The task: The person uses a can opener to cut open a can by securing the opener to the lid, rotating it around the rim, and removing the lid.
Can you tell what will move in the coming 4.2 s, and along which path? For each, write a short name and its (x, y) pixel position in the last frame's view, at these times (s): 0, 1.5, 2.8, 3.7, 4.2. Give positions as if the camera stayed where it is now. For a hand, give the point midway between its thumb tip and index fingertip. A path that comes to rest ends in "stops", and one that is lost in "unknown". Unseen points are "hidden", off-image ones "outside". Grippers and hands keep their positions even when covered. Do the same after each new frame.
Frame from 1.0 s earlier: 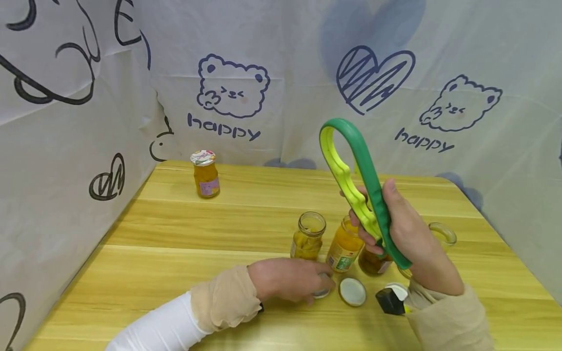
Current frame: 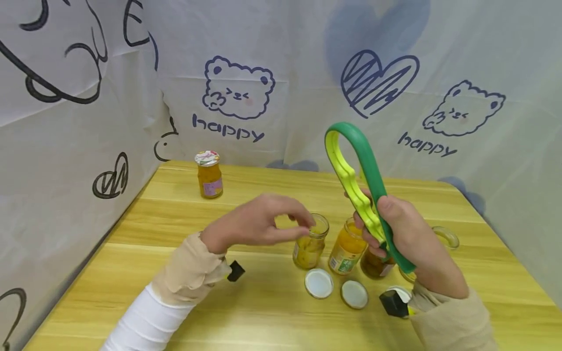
green and yellow jar opener: (365, 195) (353, 202) (350, 200) (347, 200) (345, 202)
small fruit jar with purple label: (210, 180) (210, 181) (232, 192) (251, 207) (261, 222)
jar lid with colorful printed top: (206, 158) (206, 157) (228, 171) (250, 183) (261, 198)
left hand: (306, 227) (206, 159) (239, 178) (262, 195) (273, 211)
right hand: (355, 196) (348, 209) (345, 209) (342, 212) (339, 214)

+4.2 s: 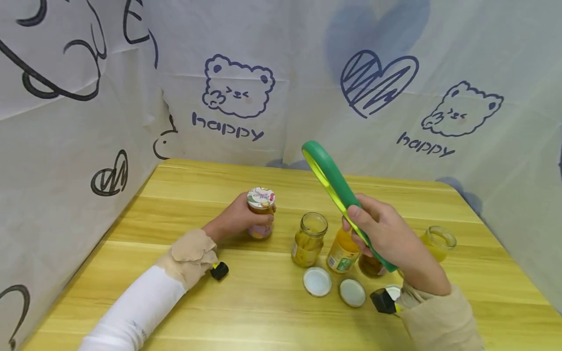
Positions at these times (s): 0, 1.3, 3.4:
green and yellow jar opener: (344, 201) (300, 215) (260, 230)
small fruit jar with purple label: (261, 220) (263, 251) (257, 264)
jar lid with colorful printed top: (261, 197) (264, 227) (260, 230)
left hand: (273, 210) (275, 243) (271, 244)
right hand: (339, 212) (297, 225) (263, 236)

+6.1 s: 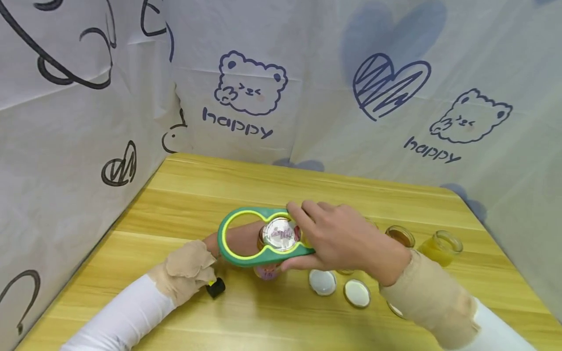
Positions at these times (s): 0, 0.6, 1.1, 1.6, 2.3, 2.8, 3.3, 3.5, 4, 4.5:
green and yellow jar opener: (276, 236) (307, 200) (314, 197) (326, 199) (331, 198) (334, 195) (334, 196) (335, 198) (341, 195) hidden
small fruit jar with purple label: (268, 265) (276, 238) (283, 228) (284, 227) (287, 232) stops
jar lid with colorful printed top: (280, 234) (310, 200) (315, 199) (321, 198) (327, 194) (325, 191) (322, 196) (321, 197) (315, 203) hidden
left hand: (284, 242) (289, 230) (292, 221) (293, 217) (279, 170) (323, 187) (320, 191) (319, 193) (317, 202) unknown
right hand: (285, 237) (308, 205) (309, 199) (322, 202) (325, 193) (326, 193) (328, 201) (327, 202) (336, 195) unknown

